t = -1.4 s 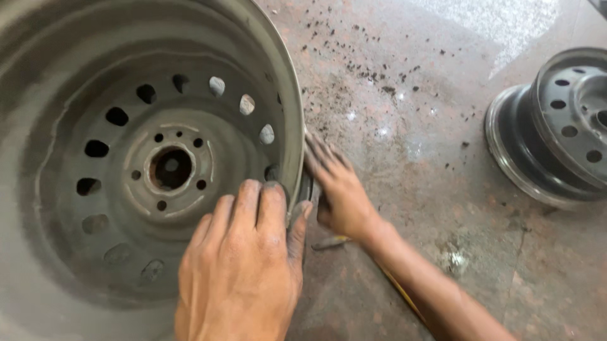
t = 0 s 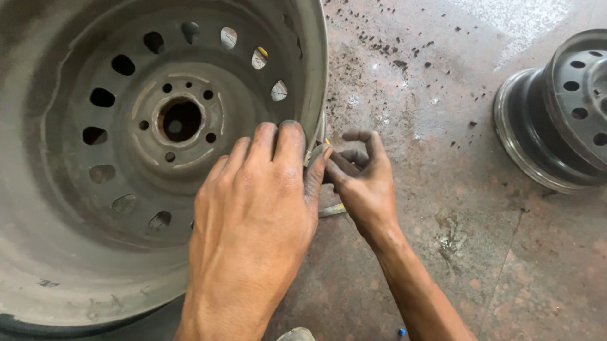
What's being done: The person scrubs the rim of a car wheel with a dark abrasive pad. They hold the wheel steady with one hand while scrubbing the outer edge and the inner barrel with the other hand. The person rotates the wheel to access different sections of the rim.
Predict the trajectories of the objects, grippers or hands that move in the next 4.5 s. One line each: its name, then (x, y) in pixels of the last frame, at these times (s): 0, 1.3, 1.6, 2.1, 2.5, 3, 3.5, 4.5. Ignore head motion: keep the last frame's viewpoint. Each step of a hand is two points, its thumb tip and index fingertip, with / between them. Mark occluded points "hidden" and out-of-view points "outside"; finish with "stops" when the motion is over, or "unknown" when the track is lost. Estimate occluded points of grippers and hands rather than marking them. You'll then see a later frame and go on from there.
large grey steel wheel rim: (180, 119) (177, 110) (174, 109) (179, 117) (176, 110) (183, 113) (184, 109) (177, 103)
dark teal abrasive pad: (334, 167) (332, 76) (335, 101) (327, 71) (333, 111) (331, 172) (332, 83) (332, 81)
left hand: (323, 159)/(293, 149) (322, 175)/(294, 153) (320, 185)/(294, 153) (319, 186)/(293, 162) (319, 180)/(293, 156) (321, 172)/(291, 156) (316, 182)/(285, 164) (315, 200)/(282, 173)
right hand: (326, 159)/(333, 149) (307, 86)/(323, 89) (312, 94)/(323, 100) (304, 82)/(317, 87) (320, 113)/(323, 117) (317, 146)/(320, 139) (317, 96)/(330, 97) (312, 80)/(313, 74)

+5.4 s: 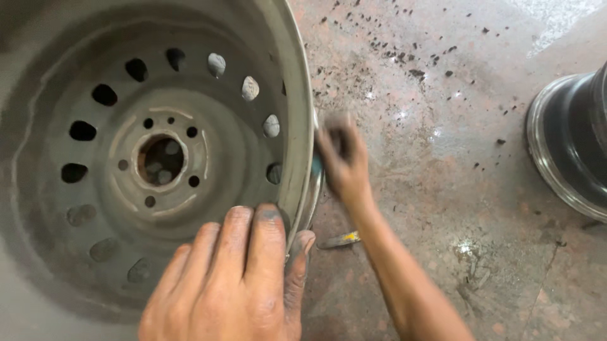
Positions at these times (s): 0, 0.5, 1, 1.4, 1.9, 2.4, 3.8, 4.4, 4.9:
large grey steel wheel rim: (159, 159) (156, 167) (145, 170) (139, 178) (152, 176) (155, 164) (141, 169) (140, 169) (147, 162)
dark teal abrasive pad: (322, 159) (375, 150) (331, 228) (324, 209) (322, 166) (311, 198) (333, 117) (331, 180) (366, 115)
left hand: (299, 247)/(263, 218) (306, 257)/(269, 233) (291, 254)/(256, 221) (281, 250)/(250, 216) (287, 253)/(251, 214) (287, 245)/(251, 220) (291, 255)/(255, 228) (286, 253)/(252, 220) outside/(130, 324)
right hand: (316, 141)/(321, 140) (370, 129)/(373, 122) (322, 223)/(324, 201) (313, 196)/(313, 189) (324, 149)/(323, 142) (321, 165)/(321, 155) (310, 130)/(328, 127) (313, 156)/(324, 156) (372, 82)/(372, 90)

